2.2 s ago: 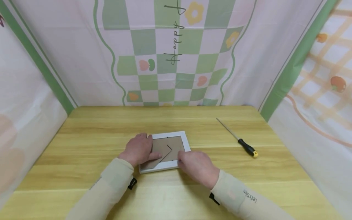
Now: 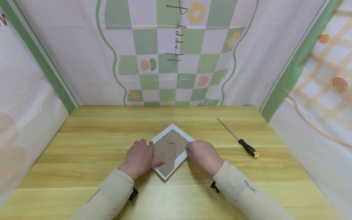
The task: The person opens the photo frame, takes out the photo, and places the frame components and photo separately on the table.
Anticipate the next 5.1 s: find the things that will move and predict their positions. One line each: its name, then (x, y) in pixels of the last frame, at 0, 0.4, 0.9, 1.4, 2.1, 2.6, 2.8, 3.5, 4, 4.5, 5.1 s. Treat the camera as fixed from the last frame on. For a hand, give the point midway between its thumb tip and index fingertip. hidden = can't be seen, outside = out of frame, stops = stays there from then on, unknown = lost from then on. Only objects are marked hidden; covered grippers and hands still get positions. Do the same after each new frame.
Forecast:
white picture frame: (170, 151) (171, 150) (172, 149) (172, 148) (175, 147) (176, 147) (176, 147) (177, 147) (176, 146) (175, 145) (174, 143)
brown backing board with stand: (170, 150) (171, 149) (172, 148) (172, 147) (175, 145) (176, 145) (176, 145) (176, 145) (176, 144) (175, 143) (174, 138)
left hand: (164, 155) (164, 156) (165, 161) (166, 162) (171, 168) (173, 160) (172, 160) (174, 159) (173, 159) (173, 158) (189, 153)
right hand: (195, 151) (195, 148) (194, 144) (196, 140) (199, 142) (201, 146) (200, 148) (198, 146) (196, 147) (195, 142) (189, 144)

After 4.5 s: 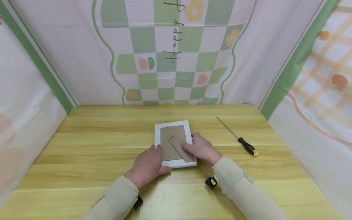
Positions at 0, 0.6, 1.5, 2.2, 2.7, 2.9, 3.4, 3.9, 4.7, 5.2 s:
white picture frame: (174, 144) (173, 142) (167, 141) (164, 141) (163, 141) (162, 141) (161, 139) (161, 136) (164, 129) (166, 129)
brown backing board with stand: (174, 142) (173, 137) (168, 134) (165, 134) (163, 134) (163, 133) (161, 132) (160, 130) (160, 126) hidden
left hand: (172, 158) (187, 152) (189, 156) (187, 163) (184, 160) (182, 160) (179, 157) (176, 151) (169, 144) (171, 145)
right hand: (194, 141) (188, 143) (183, 144) (181, 141) (181, 141) (180, 142) (179, 140) (176, 137) (176, 139) (172, 147)

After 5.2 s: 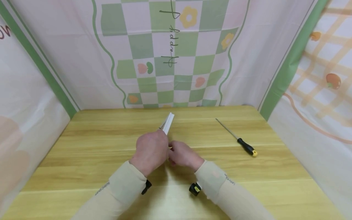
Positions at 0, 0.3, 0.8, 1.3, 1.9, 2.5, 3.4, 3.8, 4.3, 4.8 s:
white picture frame: (165, 130) (166, 131) (167, 132) (167, 136) (165, 144) (164, 145) (167, 148) stops
left hand: (169, 146) (170, 146) (171, 146) (170, 146) (168, 146) (167, 140) (166, 146) (165, 149) (165, 152) (162, 155)
right hand: (171, 149) (171, 154) (172, 157) (171, 156) (174, 157) (179, 155) (186, 152) stops

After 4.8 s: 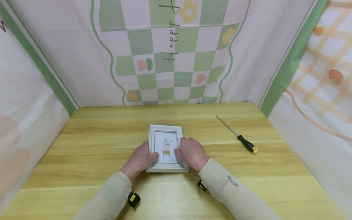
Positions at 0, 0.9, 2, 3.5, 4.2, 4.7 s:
white picture frame: (167, 148) (167, 148) (164, 146) (117, 143) (101, 146) (99, 147)
left hand: (162, 152) (159, 156) (157, 153) (111, 151) (92, 154) (90, 153)

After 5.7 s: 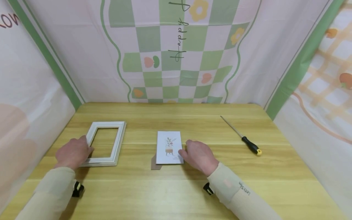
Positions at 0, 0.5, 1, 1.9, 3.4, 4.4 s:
left hand: (96, 149) (98, 147) (132, 140) (170, 157) (173, 161) (175, 161)
right hand: (191, 153) (191, 154) (191, 153) (189, 151) (190, 147) (188, 147)

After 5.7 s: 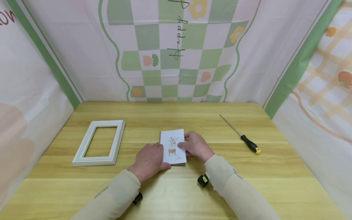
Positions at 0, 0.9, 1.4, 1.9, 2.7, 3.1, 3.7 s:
clear plastic sheet: (173, 146) (174, 147) (173, 147) (174, 145) (185, 140) (204, 141) (209, 145)
right hand: (188, 142) (188, 138) (188, 137) (189, 134) (200, 132) (218, 133) (223, 138)

